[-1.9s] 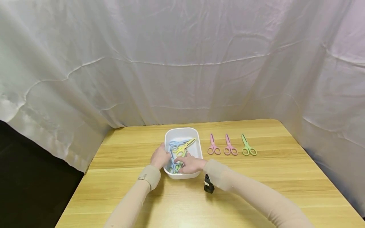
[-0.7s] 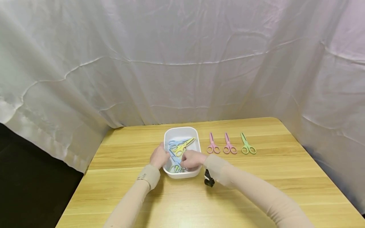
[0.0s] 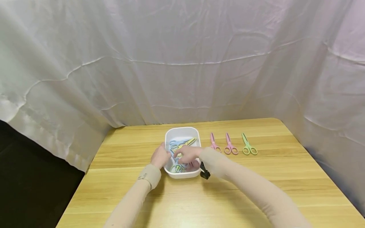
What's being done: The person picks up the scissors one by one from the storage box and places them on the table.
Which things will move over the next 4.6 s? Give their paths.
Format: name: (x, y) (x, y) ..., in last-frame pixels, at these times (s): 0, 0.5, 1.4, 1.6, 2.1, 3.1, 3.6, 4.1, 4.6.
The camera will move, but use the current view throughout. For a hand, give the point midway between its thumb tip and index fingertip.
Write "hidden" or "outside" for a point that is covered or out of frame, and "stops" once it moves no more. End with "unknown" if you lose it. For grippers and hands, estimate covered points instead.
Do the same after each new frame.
light blue scissors: (179, 161) (179, 161) (180, 159) (180, 160) (180, 160) (181, 158) (183, 155) (186, 148) (188, 139)
right hand: (177, 161) (175, 163) (178, 164) (178, 165) (179, 165) (183, 160) (185, 156) (184, 148) (185, 140)

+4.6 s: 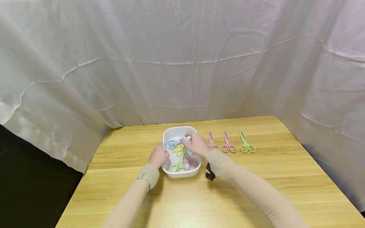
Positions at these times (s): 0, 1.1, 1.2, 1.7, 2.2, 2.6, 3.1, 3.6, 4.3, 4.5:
light blue scissors: (186, 139) (202, 137) (205, 137) (221, 136) (234, 137) (245, 137) (257, 137) (263, 139) stops
right hand: (183, 140) (199, 133) (201, 133) (218, 133) (232, 134) (243, 134) (256, 135) (262, 137) stops

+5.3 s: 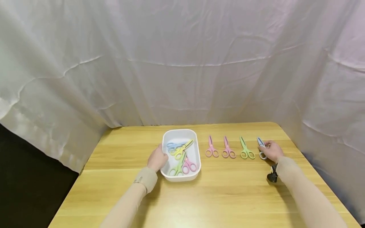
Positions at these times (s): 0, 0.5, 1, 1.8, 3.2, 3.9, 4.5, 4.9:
right hand: (263, 146) (262, 146) (264, 145) (264, 150) (266, 151) (263, 143) (248, 138) (234, 136)

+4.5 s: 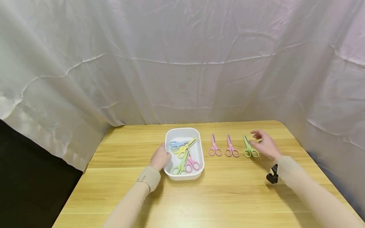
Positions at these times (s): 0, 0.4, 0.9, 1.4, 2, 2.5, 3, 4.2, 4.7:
right hand: (251, 137) (237, 134) (215, 134) (196, 133) (181, 135) (176, 135) (175, 137) (176, 145) (176, 146)

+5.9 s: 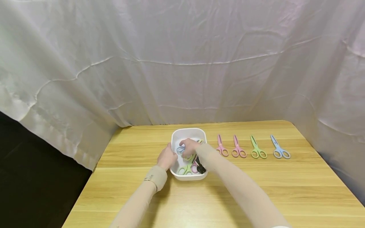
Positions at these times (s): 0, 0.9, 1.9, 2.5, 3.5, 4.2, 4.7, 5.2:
light blue scissors: (184, 148) hidden (192, 150) (191, 148) (188, 144) (193, 145) (197, 144) (205, 146)
right hand: (182, 151) (185, 153) (189, 144) (191, 142) (192, 141) (191, 145) (195, 143) (204, 143)

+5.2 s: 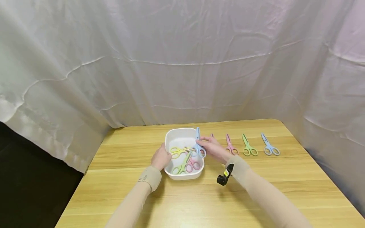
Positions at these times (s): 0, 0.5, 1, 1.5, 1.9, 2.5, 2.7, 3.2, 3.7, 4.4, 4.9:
light blue scissors: (198, 144) (206, 149) (212, 153) (215, 159) (216, 164) (218, 169) (218, 171) (218, 172) (219, 174) (220, 176) (221, 176)
right hand: (197, 142) (205, 147) (211, 150) (214, 154) (215, 160) (216, 165) (216, 167) (217, 169) (220, 170) (222, 173) (222, 174)

